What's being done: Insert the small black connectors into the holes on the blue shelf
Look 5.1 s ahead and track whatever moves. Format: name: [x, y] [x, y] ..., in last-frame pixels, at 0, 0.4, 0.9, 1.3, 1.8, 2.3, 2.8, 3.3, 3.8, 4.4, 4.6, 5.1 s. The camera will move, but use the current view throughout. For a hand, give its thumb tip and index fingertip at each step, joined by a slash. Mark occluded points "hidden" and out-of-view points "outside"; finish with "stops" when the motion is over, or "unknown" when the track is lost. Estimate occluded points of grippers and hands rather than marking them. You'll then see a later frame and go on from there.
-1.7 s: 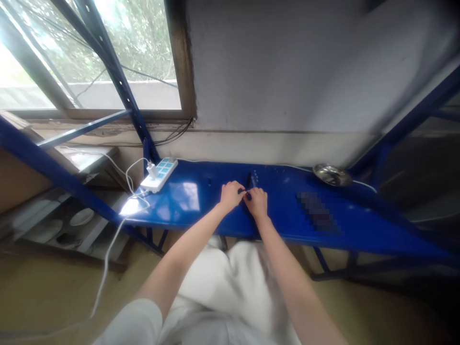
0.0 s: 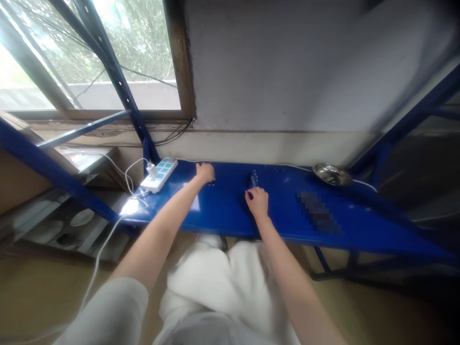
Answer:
small black connector: hidden hidden hidden hidden [249, 181] [239, 186] [228, 194] [226, 195] [223, 194] [232, 196] [235, 196] [236, 178]
thin silvery insert: hidden hidden hidden hidden hidden hidden [253, 185] [248, 184] [239, 191] [240, 193] [241, 194] hidden
left hand: [215, 180]/[213, 178] [215, 179]/[213, 178] [215, 180]/[213, 178] [223, 176]/[222, 174] [245, 190]/[250, 179] [240, 186]/[241, 185] [230, 194]/[231, 192] [227, 193]/[228, 191] [225, 193]/[226, 190] [232, 196]/[235, 192] [236, 195]/[238, 194] [237, 178]/[236, 179]

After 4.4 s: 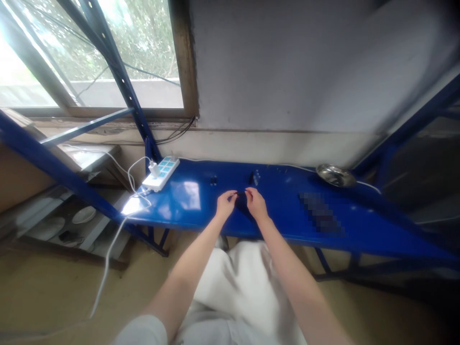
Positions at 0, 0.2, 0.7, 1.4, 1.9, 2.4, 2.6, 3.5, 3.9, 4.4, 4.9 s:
small black connector: [234, 196] [237, 196] [238, 178] [219, 177] stops
small black connector: hidden hidden hidden hidden hidden hidden hidden [251, 180] [242, 187] [227, 192] [224, 192]
left hand: [235, 195]/[237, 192] [238, 195]/[240, 194] [239, 177]/[239, 179] [219, 176]/[220, 175] [219, 177]/[220, 176] [227, 175]/[226, 172] [238, 172]/[239, 167] [251, 182]/[250, 180] [243, 187]/[244, 186] [230, 191]/[229, 191] [228, 189]/[228, 189]
right hand: [247, 193]/[245, 190] [249, 191]/[248, 188] [255, 191]/[253, 186] [253, 192]/[251, 188] [253, 192]/[250, 188] [252, 192]/[250, 188] [254, 192]/[252, 188] [258, 194]/[256, 189] [254, 193]/[254, 187] [251, 187]/[253, 183] [252, 186]/[251, 187]

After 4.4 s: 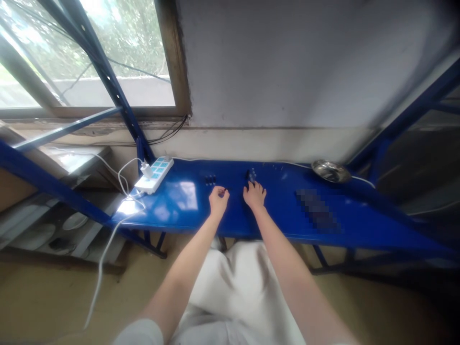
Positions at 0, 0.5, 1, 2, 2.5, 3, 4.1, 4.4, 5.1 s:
small black connector: [222, 193] [219, 192] [220, 191] [227, 193] [234, 197] [240, 178] [218, 178] stops
thin silvery insert: [251, 180] [250, 179] [238, 187] [238, 189] hidden hidden hidden hidden hidden
left hand: [226, 191]/[225, 191] [224, 189]/[223, 189] [224, 189]/[223, 189] [230, 192]/[231, 189] [236, 196]/[237, 196] [240, 180]/[240, 180] [221, 176]/[219, 177] [219, 176]/[219, 177] [228, 173]/[232, 163]
right hand: [246, 186]/[249, 182] [248, 185]/[247, 186] [243, 189]/[240, 189] [243, 189]/[240, 186] [245, 187]/[244, 185] stops

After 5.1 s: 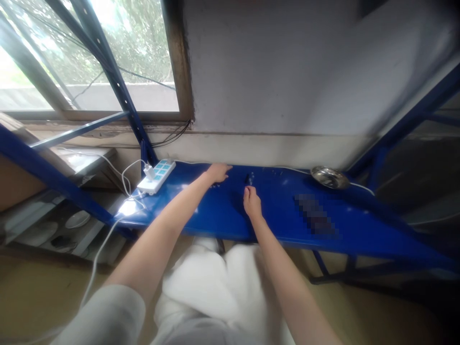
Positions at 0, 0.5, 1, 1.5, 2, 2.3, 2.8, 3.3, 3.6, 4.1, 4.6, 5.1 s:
small black connector: hidden hidden [246, 179] [244, 180] [221, 194] [222, 195] [218, 195] [216, 195] [216, 195] [221, 190] [227, 191] [230, 192]
thin silvery insert: hidden hidden hidden hidden hidden [251, 181] [241, 180] [232, 187] [232, 188] [229, 190] hidden hidden
left hand: [228, 176]/[232, 167] [241, 178]/[249, 167] [241, 187]/[249, 177] [242, 184]/[243, 184] [225, 193]/[224, 193] [225, 194]/[225, 194] [221, 192]/[221, 192] [219, 192]/[219, 191] [219, 192]/[219, 191] [219, 193]/[220, 187] [226, 198]/[224, 185] [226, 200]/[228, 186]
right hand: [247, 190]/[245, 187] [248, 189]/[246, 188] [252, 189]/[249, 188] [254, 189]/[251, 188] [244, 189]/[246, 185] [243, 187]/[247, 183] [245, 188]/[241, 187] [238, 191]/[234, 191] [238, 191]/[234, 191] [237, 194]/[230, 191] [235, 193]/[232, 189] [237, 193]/[233, 187]

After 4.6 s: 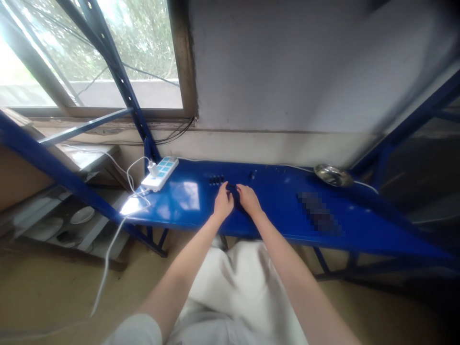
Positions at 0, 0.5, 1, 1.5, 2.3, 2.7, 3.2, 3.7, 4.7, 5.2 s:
small black connector: [231, 188] [234, 189] [235, 189] [237, 191] [232, 181] [230, 180] stops
left hand: [230, 195]/[228, 182] [230, 197]/[232, 183] [229, 199]/[234, 183] [232, 199]/[240, 186] [218, 195]/[219, 188] [218, 195]/[220, 189] [218, 195]/[220, 189] [219, 195]/[221, 189] [240, 202]/[247, 192] [249, 187]/[252, 171]
right hand: [239, 190]/[236, 186] [241, 190]/[236, 184] [242, 190]/[238, 185] [239, 191]/[236, 188] [232, 183]/[232, 184] [230, 182]/[230, 182] [228, 183]/[229, 183] [228, 185]/[229, 183] [260, 196]/[257, 196] [263, 200]/[260, 198]

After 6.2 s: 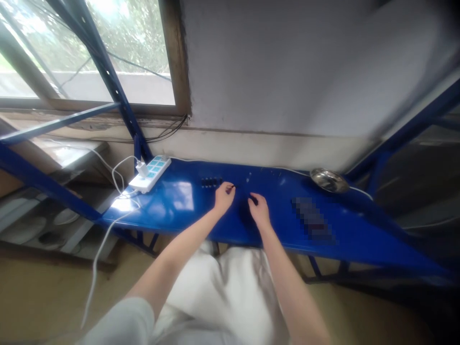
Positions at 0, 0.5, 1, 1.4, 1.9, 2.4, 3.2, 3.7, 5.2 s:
small black connector: [231, 189] [218, 194] [217, 193] [217, 193] [223, 192] [223, 192] [227, 194] [227, 184] [227, 183]
thin silvery insert: [247, 179] [248, 180] [235, 186] [232, 190] [230, 192] hidden hidden hidden hidden
left hand: [234, 188]/[234, 186] [220, 193]/[220, 191] [218, 192]/[218, 190] [217, 193]/[219, 191] [221, 194]/[224, 189] [218, 193]/[221, 186] [221, 194]/[223, 185] [216, 192]/[216, 190] [204, 195]/[206, 197]
right hand: [250, 198]/[250, 193] [239, 184]/[244, 179] [240, 190]/[239, 188] [238, 192]/[236, 190] [236, 193]/[234, 190] [228, 195]/[225, 192] [227, 194]/[227, 197] [227, 186]/[227, 187] [249, 197]/[248, 198]

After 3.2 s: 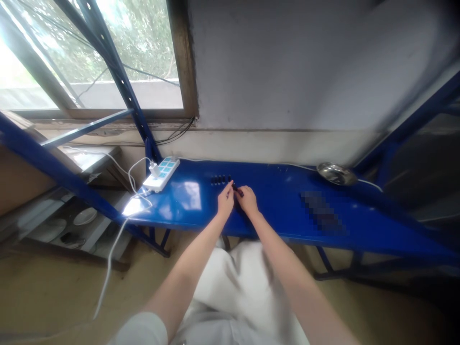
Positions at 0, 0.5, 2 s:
small black connector: [236, 190] [236, 181] [236, 179]
left hand: [231, 189]/[233, 182] [226, 189]/[226, 186] [214, 192]/[217, 193]
right hand: [237, 191]/[236, 193] [235, 183]/[235, 184] [258, 192]/[257, 193]

